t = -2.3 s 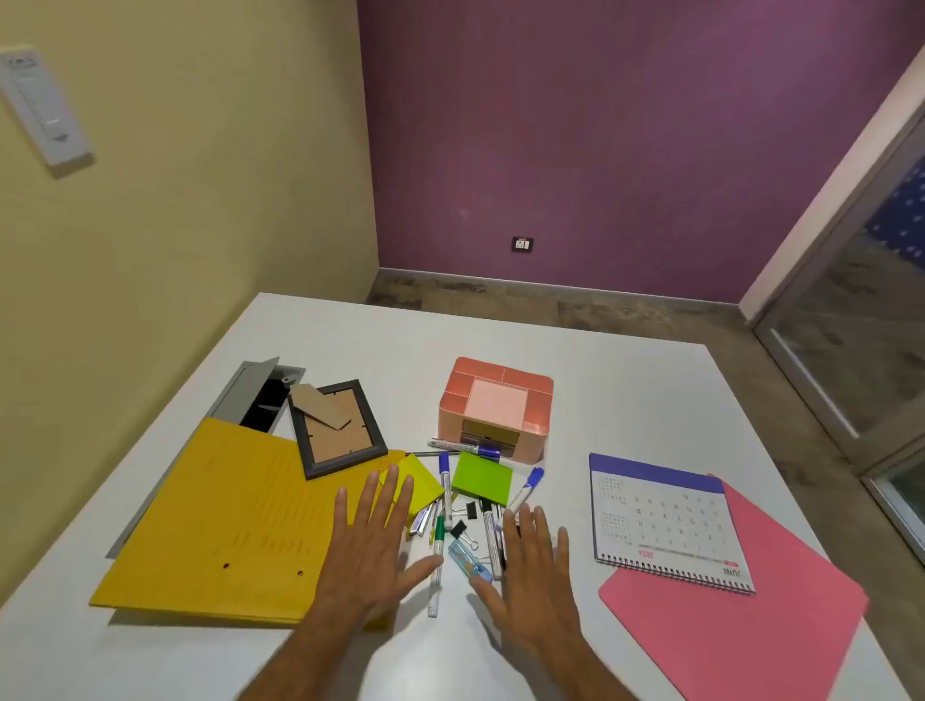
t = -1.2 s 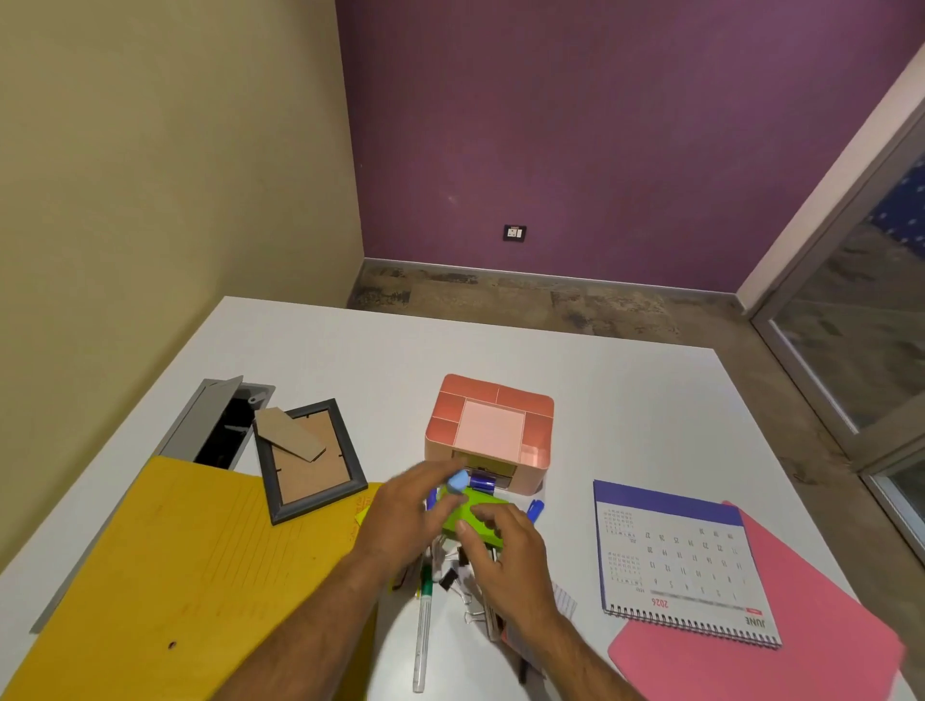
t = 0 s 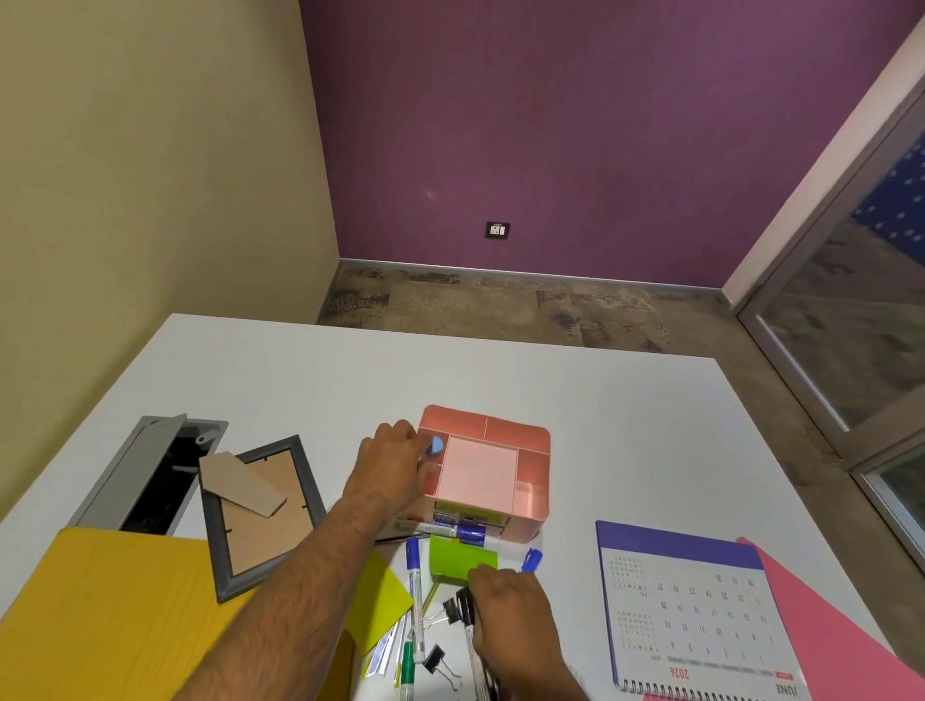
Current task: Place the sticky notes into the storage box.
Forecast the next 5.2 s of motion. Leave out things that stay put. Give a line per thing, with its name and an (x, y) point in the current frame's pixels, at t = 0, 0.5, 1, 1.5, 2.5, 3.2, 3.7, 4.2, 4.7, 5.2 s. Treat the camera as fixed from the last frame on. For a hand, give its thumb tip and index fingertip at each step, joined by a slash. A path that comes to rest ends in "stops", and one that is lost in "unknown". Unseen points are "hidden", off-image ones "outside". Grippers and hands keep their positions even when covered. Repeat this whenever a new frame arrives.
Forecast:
green sticky note pad: (461, 561) (464, 501) (447, 394) (455, 427) hidden hidden hidden hidden hidden hidden
yellow sticky note pad: (379, 601) (379, 601) (379, 601) (380, 579) (462, 417) (465, 415) (462, 415) stops
pink sticky note pad with printed grey back: (556, 664) (556, 664) (556, 664) (556, 664) (556, 664) (536, 656) (526, 530) (494, 452) (474, 403) (462, 425)
left hand: (429, 457)/(432, 438) (438, 475)/(449, 468) (418, 390)/(429, 374) (434, 438)/(446, 420) (445, 404)/(446, 397) (439, 412)/(452, 395) (496, 431)/(497, 429) (481, 427)/(485, 414) (449, 392)/(460, 386) (445, 412)/(449, 414)
right hand: (478, 642)/(475, 616) (496, 513)/(486, 500) (377, 619)/(404, 581) (387, 591)/(399, 590) (526, 554)/(536, 539) (548, 668)/(556, 652) (549, 512)/(553, 507) (556, 471)/(566, 452) (512, 576)/(557, 542) (518, 571)/(558, 529)

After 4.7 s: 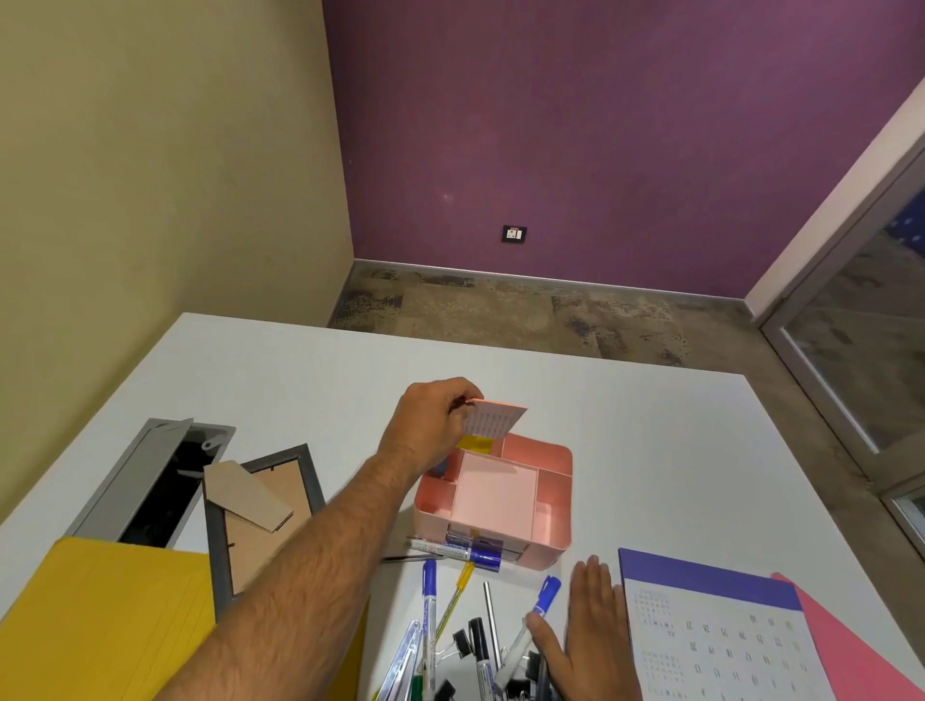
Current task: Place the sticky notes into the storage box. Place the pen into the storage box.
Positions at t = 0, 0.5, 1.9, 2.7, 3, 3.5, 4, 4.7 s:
pink sticky note pad with printed grey back: (491, 419) (478, 440) (469, 441) stops
slim white marker with blue cap: (530, 626) (530, 626) (530, 626) (602, 516) (590, 456) (572, 469) stops
white marker with black cap: (483, 659) (483, 659) (483, 659) (483, 659) (483, 659) (488, 631) (516, 548) (571, 443)
left hand: (467, 407)/(479, 401) (461, 428)/(464, 429) (538, 643)/(514, 627) (503, 600)/(490, 596) (499, 637)/(477, 621) (502, 634)/(489, 621) (522, 577)/(515, 567) (414, 549)/(414, 539)
right hand: (528, 607)/(576, 570) (534, 601)/(578, 556) (567, 587)/(579, 558) (621, 489)/(652, 479) (593, 451)/(614, 438) (576, 475)/(588, 452) (509, 562)/(512, 541) (580, 437)/(590, 424)

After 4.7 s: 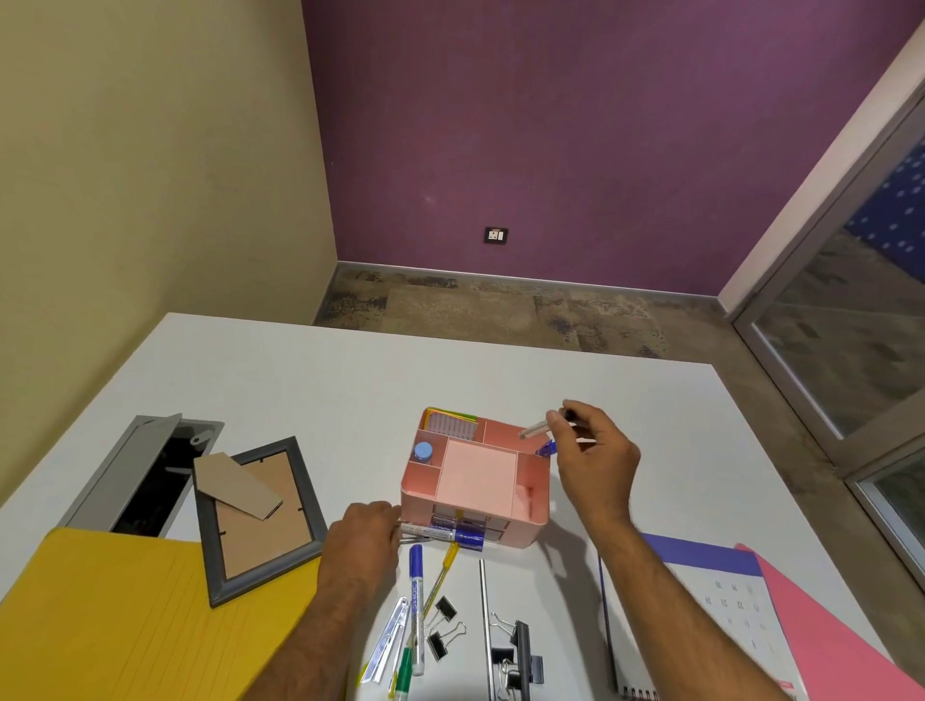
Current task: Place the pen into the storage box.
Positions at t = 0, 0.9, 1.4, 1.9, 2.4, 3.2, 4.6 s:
white marker with black cap: (546, 425) (538, 449) stops
thick marker with dark blue cap: (441, 535) (440, 536) (473, 528) (545, 423) (520, 438) (527, 448) (527, 448)
slim white marker with blue cap: (418, 604) (418, 604) (418, 604) (418, 604) (427, 603) (476, 523) (507, 450)
silver and yellow stapler: (386, 642) (386, 642) (386, 642) (386, 642) (386, 642) (386, 642) (380, 683)
left hand: (401, 531)/(401, 522) (397, 542)/(398, 525) (425, 523)/(430, 512) (441, 577)/(416, 551) (444, 564)/(440, 545) (462, 560)/(445, 544) (433, 665)/(398, 630)
right hand: (554, 418)/(563, 406) (543, 479)/(540, 468) (505, 511)/(517, 482) (547, 417)/(557, 402) (533, 446)/(527, 438) (496, 472)/(501, 448) (542, 440)/(551, 423)

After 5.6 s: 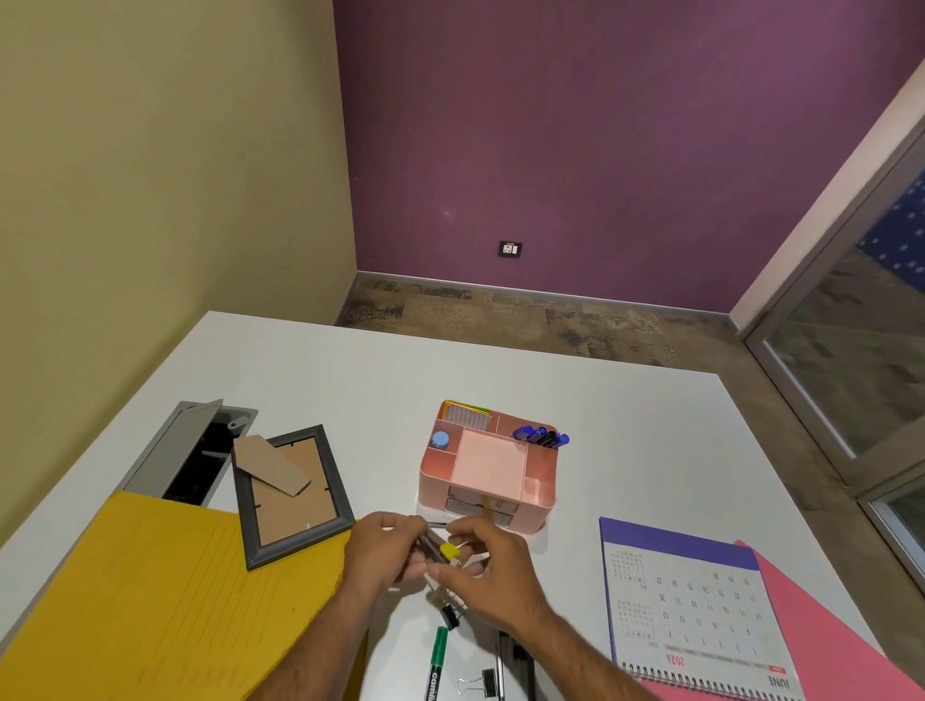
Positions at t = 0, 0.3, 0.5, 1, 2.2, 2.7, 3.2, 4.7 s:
silver and yellow stapler: (437, 548) (443, 509) (449, 461) (429, 466) (436, 470) stops
white marker with green cap: (437, 665) (437, 665) (437, 665) (430, 656) (461, 469) (530, 412) hidden (529, 432)
short grey pencil: (437, 525) (437, 525) (437, 525) (437, 525) (425, 519) (431, 517) (430, 526) (557, 488)
yellow pen: (453, 560) (453, 560) (453, 560) (453, 560) (453, 560) (453, 560) (453, 560) (474, 541)
left hand: (426, 527)/(418, 533) (419, 494)/(420, 507) (428, 551)/(415, 566) (455, 687)/(418, 645) (428, 526)/(418, 510) (402, 541)/(407, 512) (398, 542)/(402, 524) (458, 554)/(447, 549)
right hand: (433, 567)/(440, 537) (450, 518)/(446, 492) (463, 466)/(457, 444) (444, 469)/(442, 466) (470, 452)/(478, 431) (533, 405)/(538, 399) (528, 429)/(527, 421) (545, 493)/(546, 490)

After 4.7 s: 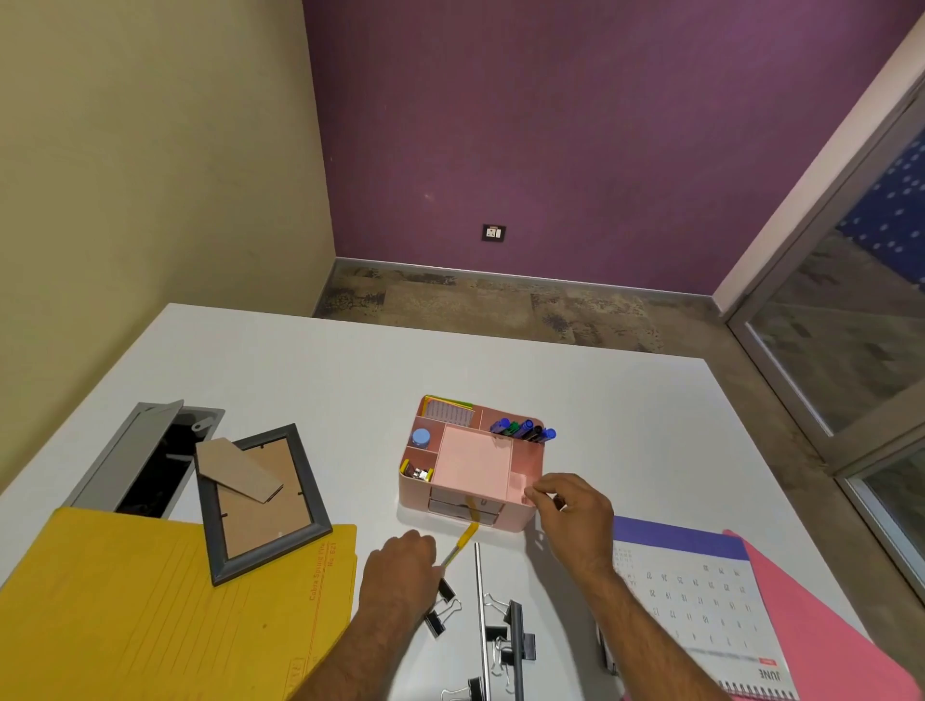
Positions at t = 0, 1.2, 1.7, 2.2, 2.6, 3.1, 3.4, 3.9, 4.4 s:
yellow pen: (457, 548) (564, 459) (538, 492) (529, 494) stops
long silver pencil: (481, 622) (481, 622) (481, 622) (492, 562) (513, 542) (533, 510) (547, 475) (529, 502) (510, 509)
left hand: (441, 558)/(430, 552) (483, 563)/(464, 560) (480, 571)/(459, 565) (475, 569)/(476, 576) (515, 547)/(508, 550) (516, 587)/(503, 555) (538, 625)/(512, 596) (516, 631)/(517, 600) (511, 632)/(509, 610)
right hand: (531, 492)/(532, 488) (579, 454)/(594, 443) (532, 492)/(531, 483) (540, 508)/(545, 496) (519, 522)/(532, 497) (572, 456)/(578, 445) (569, 450)/(571, 439) (527, 504)/(521, 494) (541, 512)/(544, 491)

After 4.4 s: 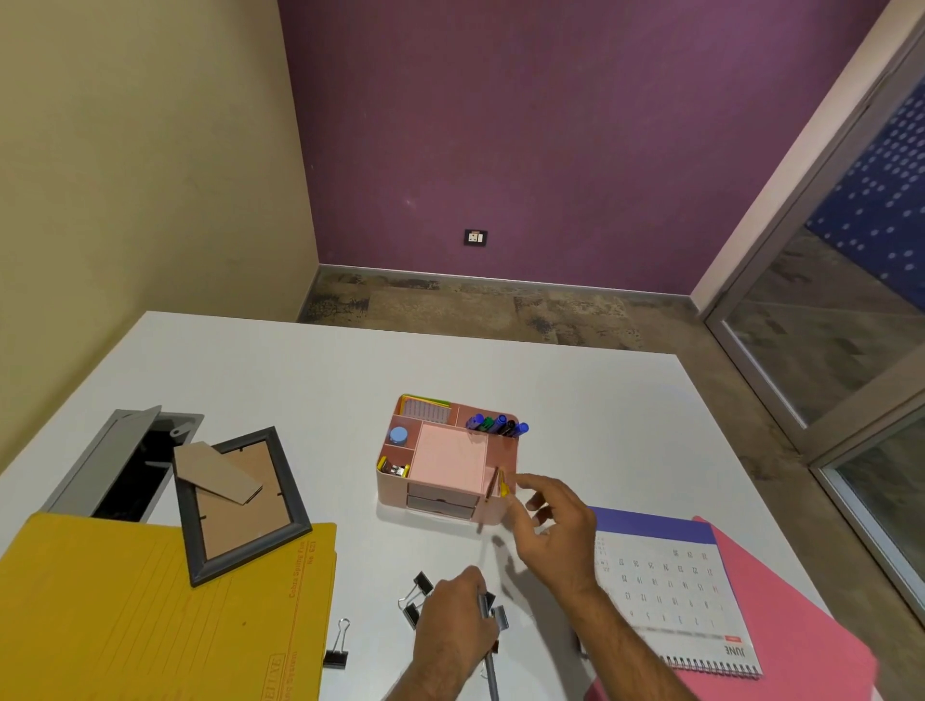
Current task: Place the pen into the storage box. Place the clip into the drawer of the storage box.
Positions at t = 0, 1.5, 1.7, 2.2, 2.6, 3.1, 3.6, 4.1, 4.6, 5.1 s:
dark grey pen: (488, 646) (504, 444) (496, 472) (499, 492) (494, 486) stops
clear plastic storage box drawer: (441, 496) (441, 496) (441, 496) (441, 496) (441, 496) (434, 495) (435, 497) (437, 521) (437, 528) (437, 528)
black binder clip: (335, 655) (335, 655) (335, 655) (335, 655) (335, 655) (335, 655) (335, 655) (335, 655) (335, 655) (356, 627)
left hand: (486, 620)/(485, 598) (332, 576)/(321, 571) (330, 578)/(315, 558) (330, 576)/(315, 556) (330, 576)/(314, 556) (332, 579)/(317, 554) (331, 580)/(316, 559) (332, 578)/(318, 565) (338, 587)/(335, 578) (363, 678)/(364, 659)
right hand: (511, 501)/(514, 481) (504, 435)/(518, 432) (500, 456)/(508, 454) (476, 476)/(478, 478) (430, 524)/(438, 528) (444, 473)/(433, 498) (439, 476)/(424, 495) (425, 517)/(410, 536) (456, 576)/(466, 584) (421, 668)/(463, 595)

